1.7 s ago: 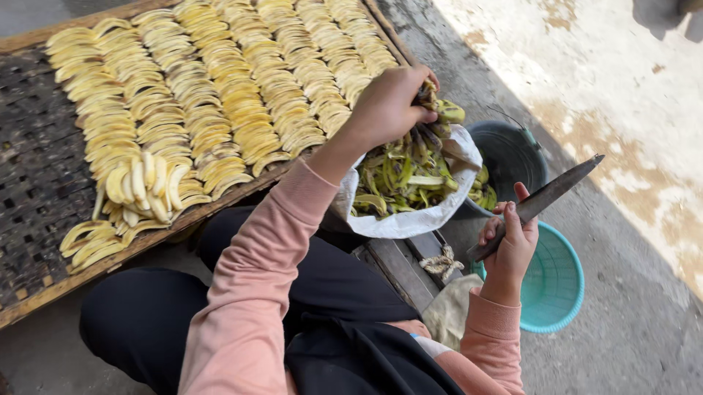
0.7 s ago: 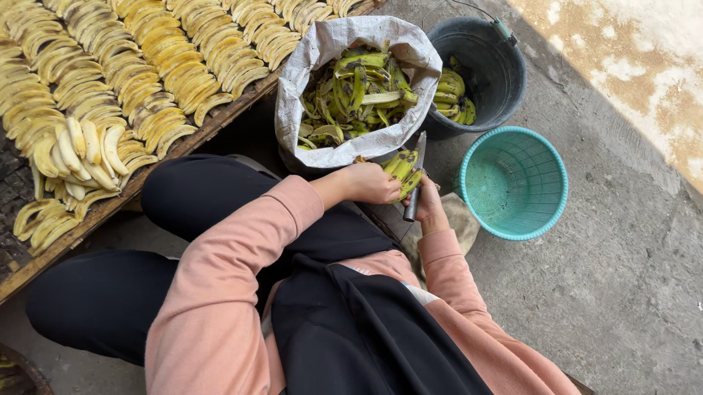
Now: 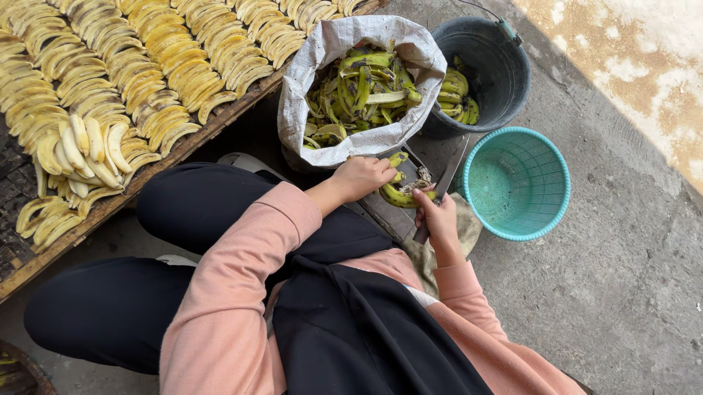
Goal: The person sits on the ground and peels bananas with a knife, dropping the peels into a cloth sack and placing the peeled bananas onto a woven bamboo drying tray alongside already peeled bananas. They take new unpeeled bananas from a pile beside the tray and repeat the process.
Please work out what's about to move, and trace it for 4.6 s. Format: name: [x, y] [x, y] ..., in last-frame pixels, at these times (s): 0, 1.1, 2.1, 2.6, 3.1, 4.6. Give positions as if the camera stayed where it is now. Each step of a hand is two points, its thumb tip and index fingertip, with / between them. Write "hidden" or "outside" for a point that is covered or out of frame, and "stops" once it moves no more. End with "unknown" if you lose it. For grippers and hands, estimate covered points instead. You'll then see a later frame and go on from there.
knife: [443, 187] [382, 105] [417, 1] [330, 67] [363, 75] [334, 75]
bunch of green bananas: [393, 167] [356, 196] stops
banana: [400, 197] [335, 106] [332, 123] [327, 103] [316, 91] [302, 95]
left hand: [381, 175]/[383, 173] [366, 101]/[365, 99] [345, 125]/[358, 110] [338, 87]/[329, 62] [340, 87]/[332, 63] [319, 90]/[325, 90]
right hand: [417, 193]/[422, 194] [393, 133]/[402, 95] [420, 34]/[416, 27] [351, 100]/[350, 65] [375, 78]/[356, 82] [328, 110]/[331, 92]

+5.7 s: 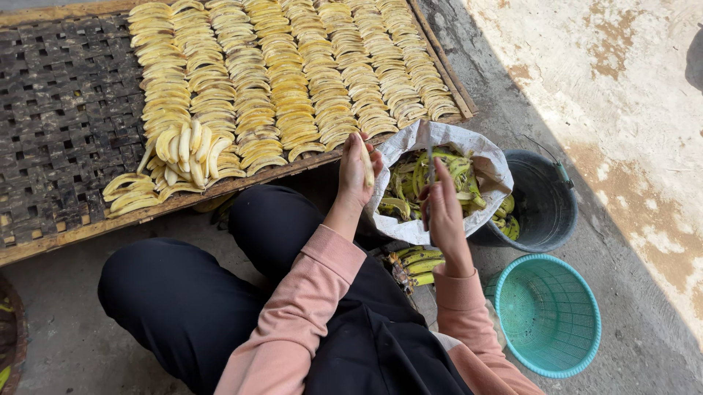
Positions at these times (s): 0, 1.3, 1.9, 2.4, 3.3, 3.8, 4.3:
knife: [429, 165] [353, 157] [450, 137] [443, 299] [447, 269] [478, 258] [438, 162]
banana: [365, 161] [361, 178] [229, 112] [231, 141] stops
banana: hidden hidden hidden hidden hidden [433, 210] [415, 153]
left hand: [353, 136]/[364, 137] [351, 148]/[361, 150] [244, 123]/[222, 103] [411, 146]/[412, 139] [431, 280]/[417, 269] [439, 211]/[436, 209] [422, 166]/[430, 150]
right hand: [432, 189]/[435, 164] [369, 188]/[368, 161] [452, 168]/[479, 137] [435, 298]/[440, 288] [418, 275]/[423, 268] [479, 261]/[482, 240] [442, 194]/[463, 162]

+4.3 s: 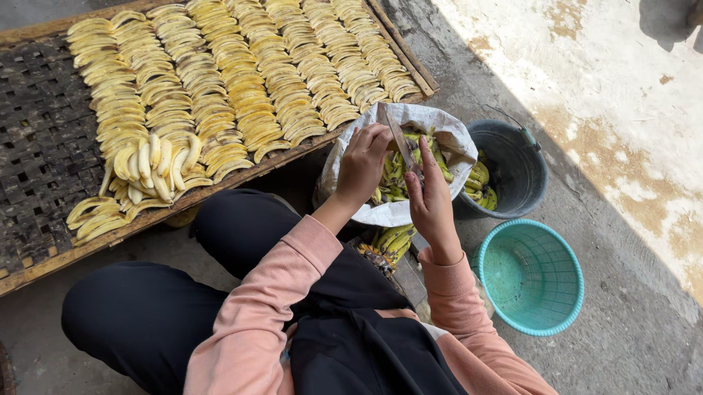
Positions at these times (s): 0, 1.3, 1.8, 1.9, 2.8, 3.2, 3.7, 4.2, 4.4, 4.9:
knife: [401, 143] [383, 133] [455, 107] [432, 135] [503, 133] [400, 153] [410, 142] [371, 178] [338, 175] [338, 184]
banana: [379, 137] [354, 137] [368, 142] [378, 150] [363, 135] [350, 148] [334, 137] [336, 159] [332, 160] [330, 161]
left hand: [388, 149]/[392, 131] [353, 135]/[357, 122] [365, 140]/[376, 139] [372, 145]/[383, 144] [375, 148]/[372, 130] [342, 128]/[358, 117] [317, 121]/[330, 113] [312, 129]/[329, 122] [311, 134]/[326, 130] [314, 138]/[325, 137]
right hand: [409, 173]/[425, 138] [376, 157]/[382, 145] [434, 136]/[439, 128] [414, 146]/[412, 135] [471, 130]/[468, 131] [384, 164]/[390, 140] [391, 163]/[393, 159] [381, 189]/[377, 161] [355, 199]/[347, 172] [347, 190]/[340, 169]

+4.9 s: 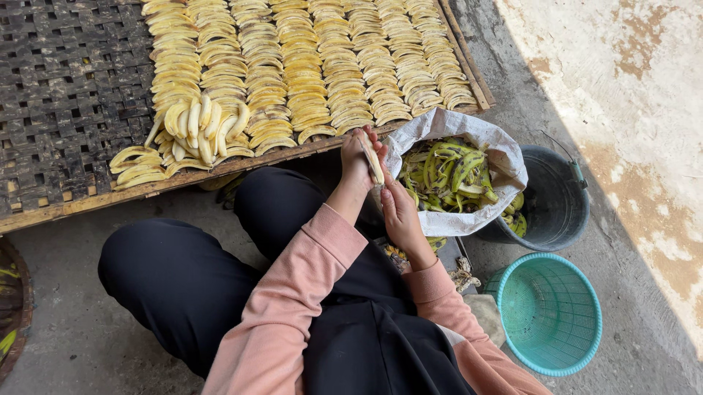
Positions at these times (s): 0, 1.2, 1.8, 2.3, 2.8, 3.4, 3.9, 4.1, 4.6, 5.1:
knife: [375, 181] [488, 134] [413, 255] [402, 255] [505, 249] [453, 171] [441, 137] [437, 136] [457, 169] [439, 154]
banana: [371, 157] [216, 98] [240, 117] stops
banana: hidden hidden [425, 240] [422, 239] [468, 235] [416, 131] [407, 126] [405, 127] [426, 135] [404, 125]
left hand: [356, 129]/[368, 130] [256, 95]/[213, 77] [325, 99]/[340, 85] [313, 111]/[324, 98] [399, 127]/[384, 142] [424, 142]/[417, 124] [423, 146]/[432, 133] [425, 145]/[432, 131] [426, 136]/[428, 114] [407, 124]/[397, 95]
right hand: [383, 189]/[380, 166] [485, 164]/[519, 137] [422, 274]/[419, 253] [417, 269]/[415, 251] [469, 242]/[482, 236] [451, 181]/[471, 155] [440, 163]/[456, 136] [439, 163]/[454, 138] [475, 160]/[453, 167] [423, 165]/[432, 148]

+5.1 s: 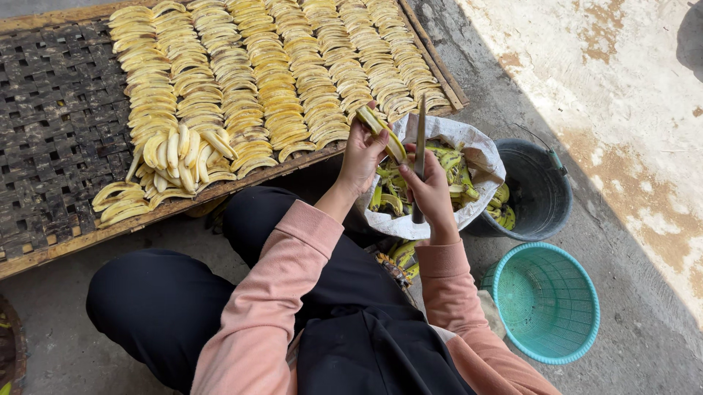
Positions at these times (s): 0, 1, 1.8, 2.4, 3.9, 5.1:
knife: [420, 157] [459, 150] [501, 161] [400, 162] [440, 168] [332, 136]
banana: [382, 133] [401, 155] [385, 151] [375, 150] [351, 146] [345, 159]
left hand: [385, 131]/[372, 104] [397, 145]/[409, 142] [401, 150]/[402, 130] [370, 120]/[388, 127] [329, 116]/[342, 112] [329, 125]/[341, 121]
right hand: [405, 169]/[412, 152] [444, 157]/[444, 143] [485, 150]/[479, 151] [388, 172]/[385, 161] [442, 169]/[437, 144] [354, 168]/[347, 141]

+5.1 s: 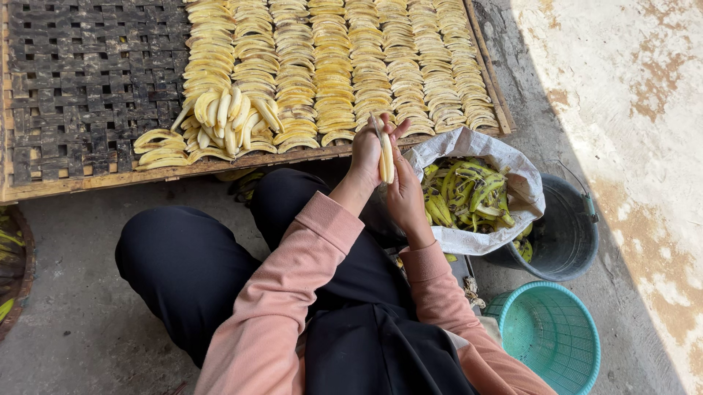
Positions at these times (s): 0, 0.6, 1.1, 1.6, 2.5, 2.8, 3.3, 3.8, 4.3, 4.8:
knife: [378, 132] [377, 109] [506, 188] [408, 266] [490, 212] [470, 180] [428, 173] [445, 168] [489, 203] [485, 141]
banana: [386, 157] [360, 130] [256, 87] [247, 80] stops
banana: hidden hidden hidden [437, 257] [457, 213] [425, 150] [410, 159] [425, 155] [432, 186] [447, 160]
left hand: [373, 120]/[387, 119] [384, 110]/[380, 105] [240, 69]/[208, 106] [341, 64]/[331, 58] [451, 220]/[472, 196] [437, 156]/[439, 153] [418, 146]/[425, 153] [433, 154]/[437, 159] [440, 181]/[446, 197] [435, 172]/[445, 150]
right hand: [391, 168]/[391, 140] [384, 134]/[400, 94] [499, 211]/[532, 189] [428, 288]/[424, 261] [461, 216]/[480, 201] [468, 187]/[489, 163] [430, 191]/[453, 162] [449, 182]/[449, 170] [512, 153]/[514, 148] [463, 151]/[460, 149]

